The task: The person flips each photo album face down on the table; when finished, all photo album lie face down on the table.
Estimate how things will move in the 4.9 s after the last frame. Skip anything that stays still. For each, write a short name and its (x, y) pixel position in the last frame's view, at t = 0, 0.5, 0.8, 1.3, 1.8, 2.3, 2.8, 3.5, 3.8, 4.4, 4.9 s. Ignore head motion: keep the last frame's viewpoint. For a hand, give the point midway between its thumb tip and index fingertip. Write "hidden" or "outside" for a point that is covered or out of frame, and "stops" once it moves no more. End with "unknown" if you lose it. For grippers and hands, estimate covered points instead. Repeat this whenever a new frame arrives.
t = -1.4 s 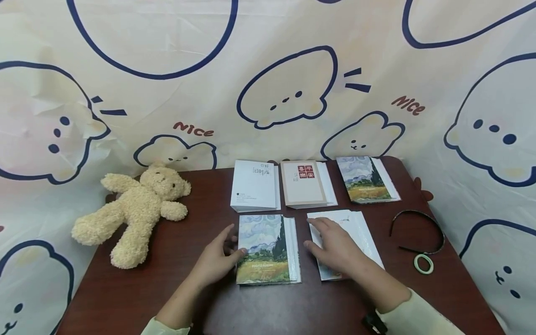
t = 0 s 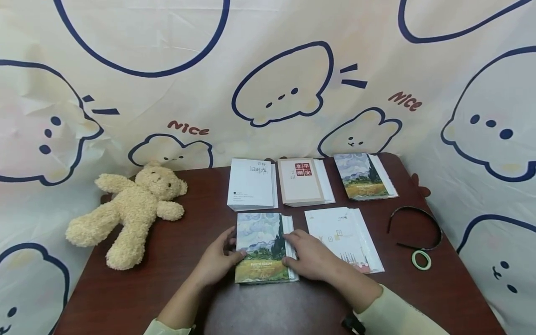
green photo album with wheat field painting: (265, 248) (264, 246) (264, 245) (262, 244) (261, 243) (261, 244) (262, 243) (268, 241) (272, 240) (287, 239) (294, 239)
left hand: (236, 239) (236, 239) (235, 237) (234, 232) (236, 233) (240, 231) (244, 231) (253, 230) (256, 228) (271, 236) (276, 241)
right hand: (278, 247) (274, 247) (273, 247) (271, 248) (268, 248) (266, 249) (264, 249) (268, 235) (274, 228) (286, 223) (299, 221)

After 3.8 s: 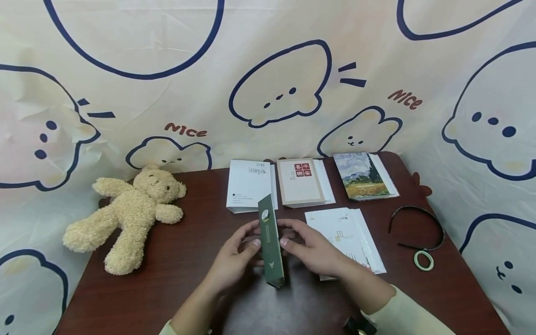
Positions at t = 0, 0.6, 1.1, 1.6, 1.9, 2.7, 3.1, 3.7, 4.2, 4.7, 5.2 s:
green photo album with wheat field painting: (271, 243) (287, 241) (294, 242) (292, 243) (288, 243) (276, 248) (271, 249) (263, 252) stops
left hand: (256, 231) (271, 238) (276, 244) (273, 245) (269, 245) (258, 247) (252, 248) (244, 248) (244, 248) (248, 246) (265, 244)
right hand: (273, 231) (286, 225) (298, 223) (300, 223) (299, 224) (291, 232) (287, 235) (281, 242) (283, 242) (284, 243) (294, 238)

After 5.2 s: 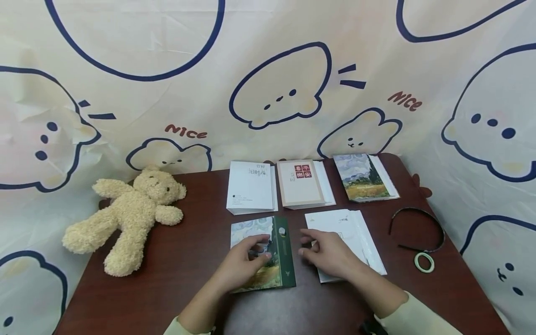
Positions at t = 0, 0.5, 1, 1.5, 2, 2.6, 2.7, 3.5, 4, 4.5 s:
white and pale blue illustrated photo album: (344, 244) (344, 244) (344, 244) (344, 244) (344, 244) (344, 245) (344, 245) (341, 244) (337, 242) (333, 242)
left hand: (265, 245) (281, 244) (298, 243) (307, 244) (308, 245) (312, 248) (312, 248) (310, 247) (309, 246) (308, 242)
right hand: (294, 240) (309, 235) (322, 231) (337, 229) (345, 231) (349, 235) (348, 234) (346, 235) (341, 235) (338, 234)

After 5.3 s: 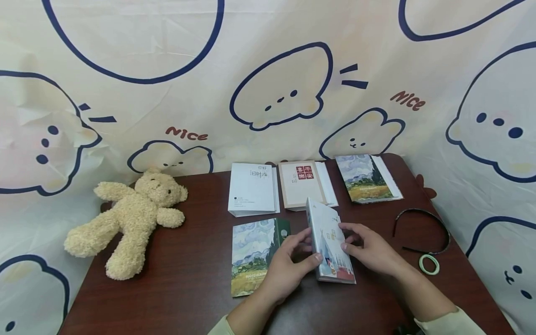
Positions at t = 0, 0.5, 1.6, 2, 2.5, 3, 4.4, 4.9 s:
white and pale blue illustrated photo album: (329, 243) (326, 241) (328, 238) (333, 238) (338, 239) (342, 239) (339, 245) (338, 246)
left hand: (312, 241) (312, 239) (315, 239) (320, 244) (326, 250) (327, 257) (316, 259) (315, 259)
right hand: (335, 235) (329, 234) (324, 235) (331, 232) (343, 223) (349, 220) (355, 226) (355, 232)

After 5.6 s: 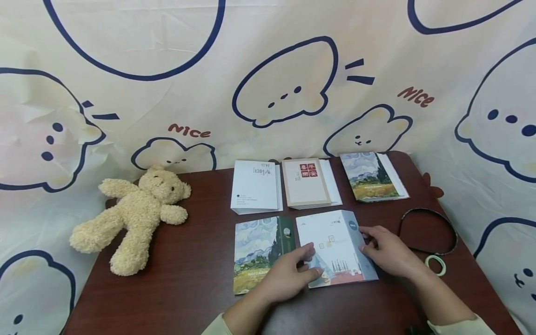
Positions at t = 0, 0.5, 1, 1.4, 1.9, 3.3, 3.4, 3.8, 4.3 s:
left hand: (312, 256) (310, 254) (310, 254) (305, 249) (286, 235) (225, 205) (224, 205) (226, 202) (230, 199)
right hand: (354, 238) (352, 240) (347, 235) (336, 230) (311, 225) (266, 205) (265, 204) (260, 200) (258, 197)

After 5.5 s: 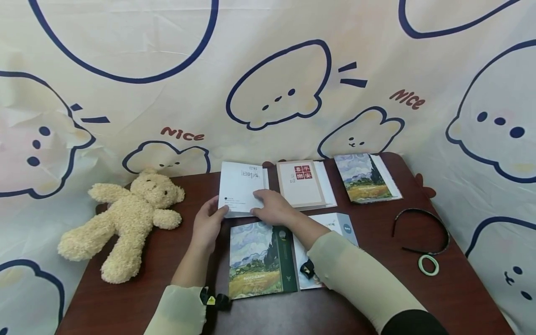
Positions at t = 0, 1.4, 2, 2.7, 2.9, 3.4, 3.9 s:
white photo album with dark lettering: (244, 189) (235, 182) (234, 180) (237, 179) (240, 178) (250, 179) (257, 181)
left hand: (218, 201) (219, 191) (220, 189) (227, 192) (232, 193) (243, 199) (247, 206)
right hand: (247, 201) (237, 195) (236, 190) (242, 185) (245, 183) (254, 181) (263, 181)

